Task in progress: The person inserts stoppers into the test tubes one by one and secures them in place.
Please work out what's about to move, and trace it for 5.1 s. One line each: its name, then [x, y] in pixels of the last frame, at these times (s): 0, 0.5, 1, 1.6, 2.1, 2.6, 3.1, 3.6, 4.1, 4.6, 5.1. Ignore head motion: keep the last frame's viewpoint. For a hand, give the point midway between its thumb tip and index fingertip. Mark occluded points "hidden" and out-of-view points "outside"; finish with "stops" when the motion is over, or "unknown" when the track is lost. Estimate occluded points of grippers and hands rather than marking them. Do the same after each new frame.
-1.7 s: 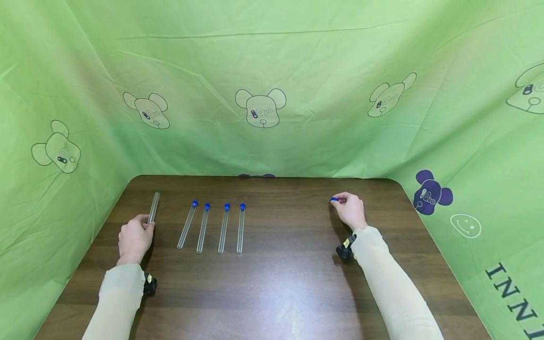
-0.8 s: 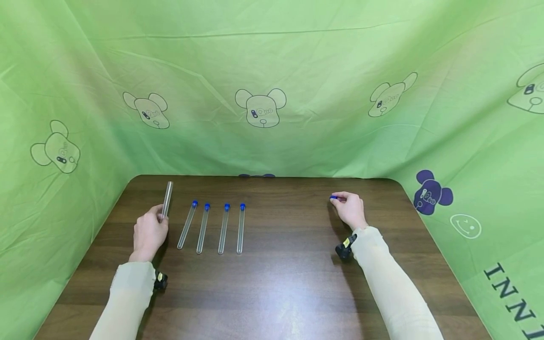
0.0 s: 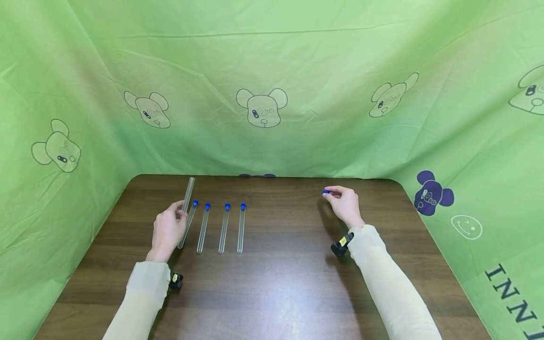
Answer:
clear test tube: [186, 200] [198, 200] [212, 199] [232, 198] [248, 198] [255, 201] [262, 206] [268, 209] stops
blue stopper: [326, 192] [323, 190] [317, 189] [309, 187] [302, 183] [292, 182] [290, 184] [289, 186] [287, 187] stops
left hand: [199, 207] [211, 206] [225, 206] [244, 204] [259, 206] [266, 209] [273, 214] [278, 218] stops
right hand: [339, 191] [336, 187] [332, 186] [325, 186] [318, 181] [308, 180] [307, 182] [304, 181] [302, 183] [300, 184] [295, 187]

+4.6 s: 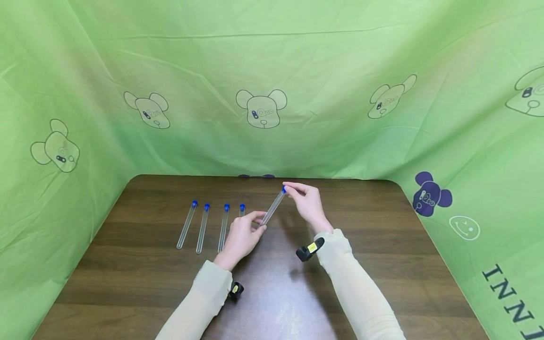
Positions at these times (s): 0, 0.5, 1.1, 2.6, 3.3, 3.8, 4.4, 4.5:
clear test tube: [271, 211] [270, 209] [271, 208] [271, 208] [263, 203] [246, 206] [229, 201] [224, 201]
blue stopper: [284, 190] [282, 187] [282, 187] [284, 187] [272, 183] [255, 187] [238, 179] [235, 179]
left hand: [281, 220] [281, 219] [281, 218] [282, 216] [273, 214] [257, 212] [238, 208] [234, 208]
right hand: [299, 185] [294, 187] [293, 190] [295, 189] [304, 190] [309, 192] [312, 192] [313, 192]

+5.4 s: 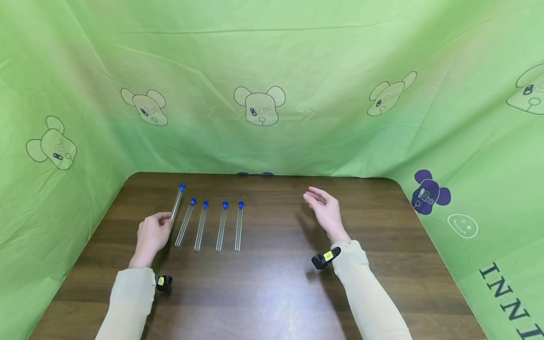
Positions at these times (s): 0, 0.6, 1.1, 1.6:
clear test tube: [176, 207] [177, 218] [177, 219] [181, 223]
blue stopper: [182, 187] [185, 201] [183, 200] [190, 200]

